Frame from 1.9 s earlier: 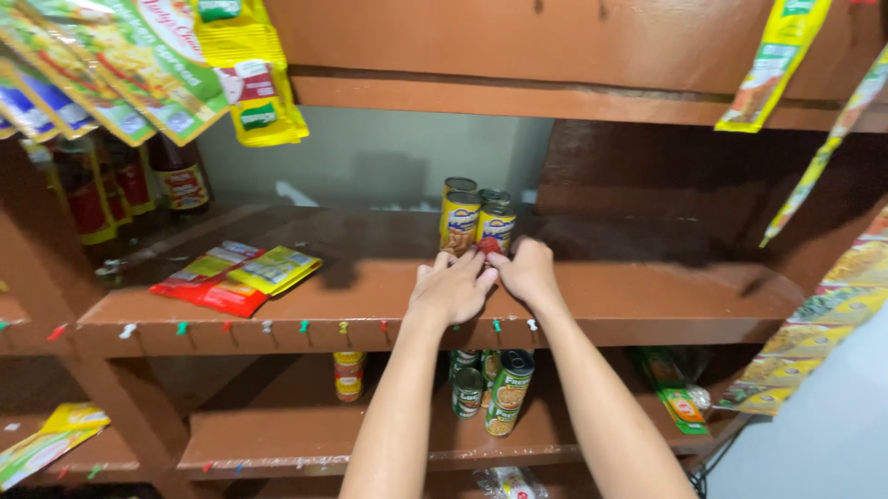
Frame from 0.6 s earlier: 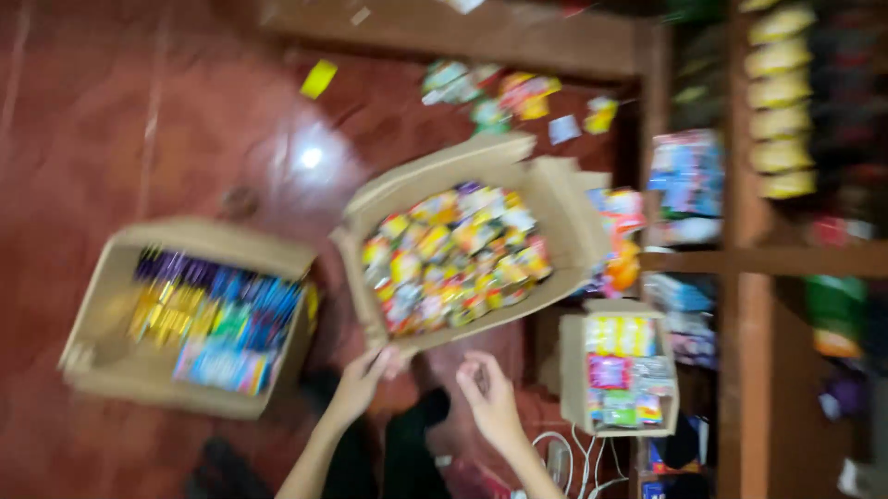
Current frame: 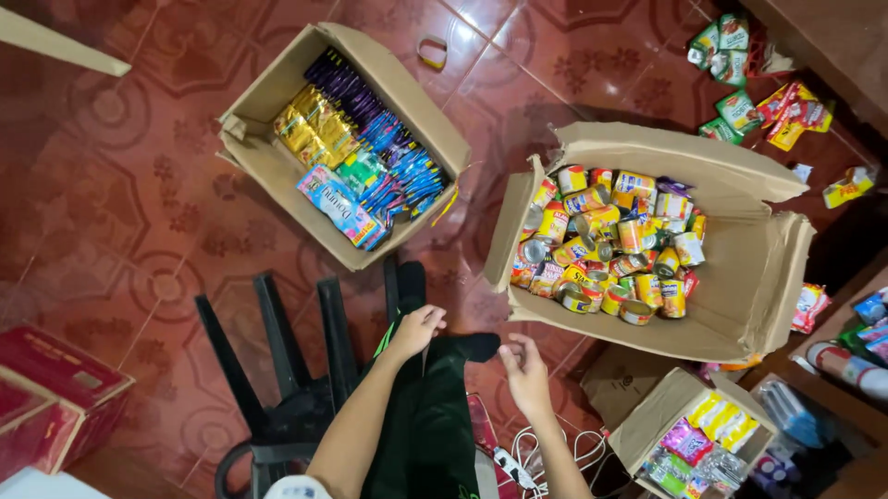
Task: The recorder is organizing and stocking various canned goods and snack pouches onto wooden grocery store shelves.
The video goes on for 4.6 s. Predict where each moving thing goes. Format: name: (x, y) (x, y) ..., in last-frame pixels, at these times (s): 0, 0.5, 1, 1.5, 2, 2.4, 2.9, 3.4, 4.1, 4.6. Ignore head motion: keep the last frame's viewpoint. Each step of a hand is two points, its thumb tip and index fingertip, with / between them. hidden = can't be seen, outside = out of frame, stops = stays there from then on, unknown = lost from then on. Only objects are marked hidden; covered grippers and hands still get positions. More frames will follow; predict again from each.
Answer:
green Del Monte pineapple tidbits pouch: (727, 64) (727, 64) (727, 64) (727, 64) (727, 64) (727, 64) (727, 64) (727, 64) (691, 91) (718, 75)
bunch of green Del Monte pouches: (731, 118) (731, 118) (731, 118) (731, 118) (731, 118) (731, 118) (731, 118) (731, 118) (705, 124) (716, 125)
left hand: (440, 311)/(443, 313) (457, 267)/(463, 266) (537, 222)/(542, 221) (666, 123)/(666, 125) outside/(763, 2) (739, 68)/(710, 68) (688, 76)/(689, 47) (705, 64)/(683, 68) (687, 102)/(703, 75) (727, 72)/(711, 76)
right hand: (504, 349)/(511, 336) (503, 304)/(502, 302) (541, 285)/(534, 285) (654, 229)/(636, 228) (765, 72)/(746, 70) (761, 99)/(744, 96) (778, 121)/(762, 126) (728, 121)/(732, 152) (701, 130)/(698, 143) (710, 132)/(715, 144)

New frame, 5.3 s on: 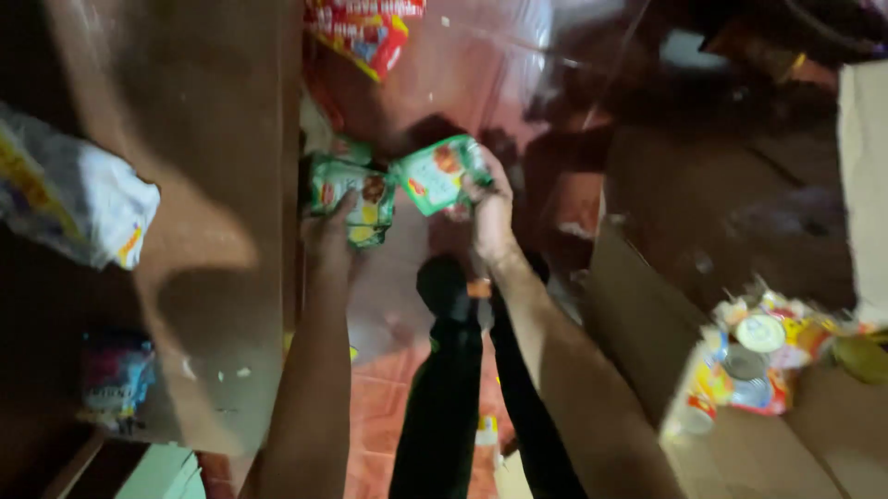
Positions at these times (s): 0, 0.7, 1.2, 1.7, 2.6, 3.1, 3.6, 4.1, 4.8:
green Del Monte pineapple tidbits pouch: (355, 202) (380, 309) outside hidden hidden hidden hidden hidden hidden
bunch of green Del Monte pouches: (444, 176) (483, 343) outside hidden hidden hidden hidden hidden hidden
left hand: (352, 196)/(344, 191) (397, 325)/(373, 295) outside unknown
right hand: (457, 196)/(462, 168) (538, 362)/(545, 330) unknown

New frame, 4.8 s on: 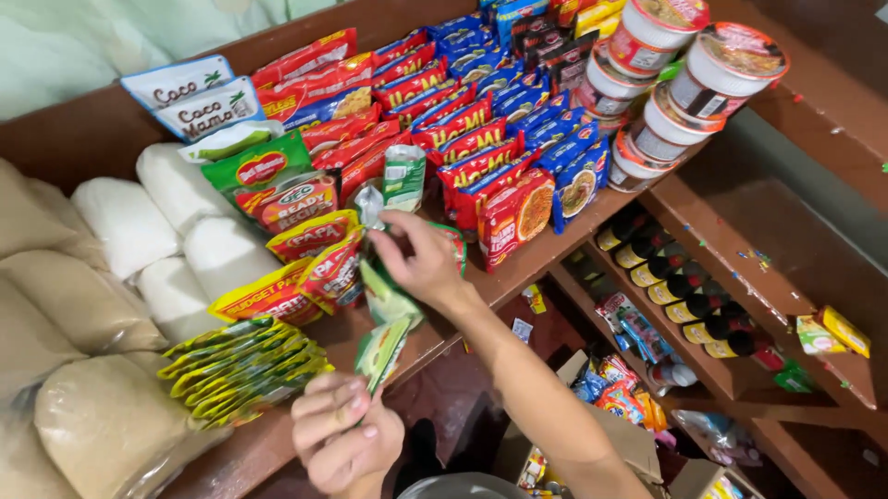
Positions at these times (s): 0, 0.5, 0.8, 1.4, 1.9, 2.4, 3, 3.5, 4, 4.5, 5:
green Del Monte pineapple tidbits pouch: (382, 352) (368, 362) (418, 416) (673, 392) (885, 339) outside outside outside outside outside outside
left hand: (378, 385)/(361, 427) (329, 377)/(295, 410) (385, 403)/(326, 403) (688, 352)/(661, 328) outside outside outside outside outside outside outside
right hand: (374, 234)/(386, 214) (435, 276)/(443, 265) (482, 309)/(484, 299) (715, 400)/(697, 392) outside outside outside outside outside outside outside

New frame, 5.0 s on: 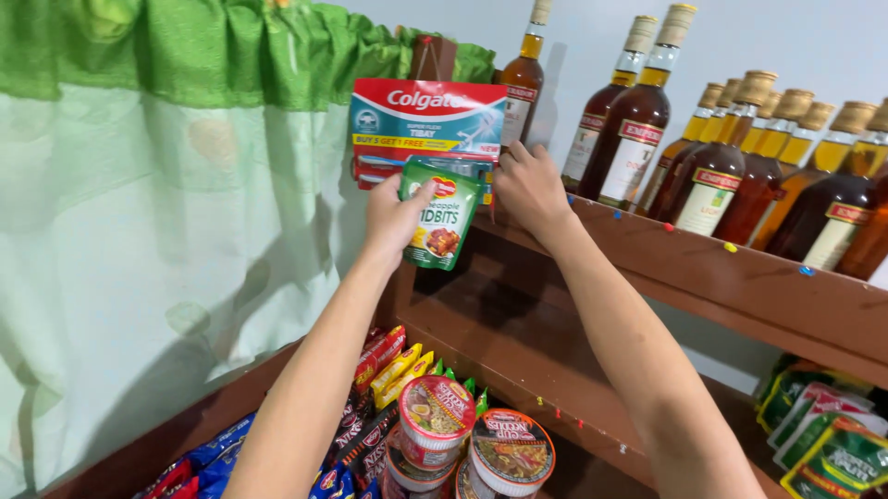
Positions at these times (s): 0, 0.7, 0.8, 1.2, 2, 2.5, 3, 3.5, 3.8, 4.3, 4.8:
green Del Monte pineapple tidbits pouch: (438, 216) (447, 229) (446, 230) (445, 228) (440, 224) (441, 226) (440, 225) (438, 230) (444, 231) (441, 227) (467, 218)
left hand: (435, 185)/(432, 183) (443, 198)/(442, 197) (442, 199)/(441, 198) (441, 199)/(441, 197) (435, 196)/(435, 196) (433, 194)/(431, 194) (431, 196)/(430, 195) (431, 199)/(430, 199) (436, 200)/(436, 198) (434, 192)/(432, 189) (457, 189)/(454, 187)
right hand: (506, 181)/(510, 182) (498, 173)/(506, 174) (500, 172)/(509, 176) (495, 182)/(504, 180) (496, 179)/(508, 178) (499, 182)/(510, 178) (503, 179)/(512, 183) (499, 172)/(514, 172) (497, 176)/(508, 173) (487, 173)/(496, 171) (534, 150)/(540, 140)

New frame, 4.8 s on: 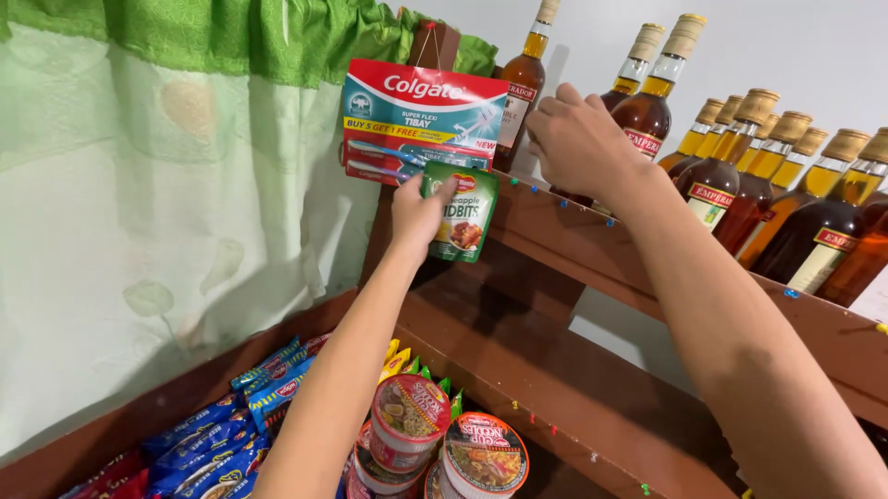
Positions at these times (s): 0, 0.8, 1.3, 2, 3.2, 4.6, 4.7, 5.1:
green Del Monte pineapple tidbits pouch: (459, 212) (406, 225) (413, 408) outside hidden hidden hidden hidden
yellow push pin: hidden (657, 391) outside outside hidden hidden hidden hidden
left hand: (452, 181)/(448, 179) (382, 180)/(373, 188) unknown
right hand: (534, 146)/(541, 137) (651, 393)/(667, 398) outside outside unknown

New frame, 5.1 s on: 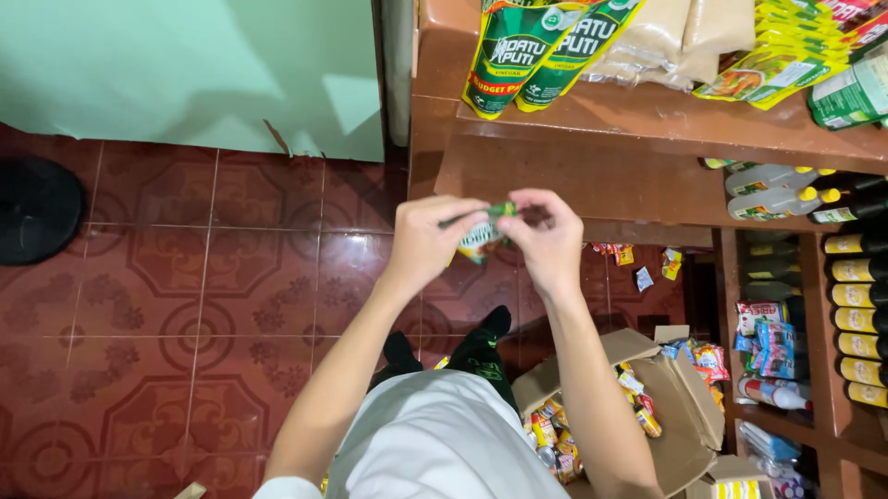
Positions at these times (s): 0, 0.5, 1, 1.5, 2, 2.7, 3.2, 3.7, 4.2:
green Del Monte pineapple tidbits pouch: (479, 231) (490, 180) (494, 164) stops
yellow push pin: (509, 209) (519, 149) (522, 139) stops
left hand: (480, 217)/(480, 203) (494, 160)/(489, 147) (504, 142)/(496, 134) (501, 141)/(491, 135) stops
right hand: (503, 218)/(516, 196) (513, 161)/(524, 155) (516, 148)/(527, 145) stops

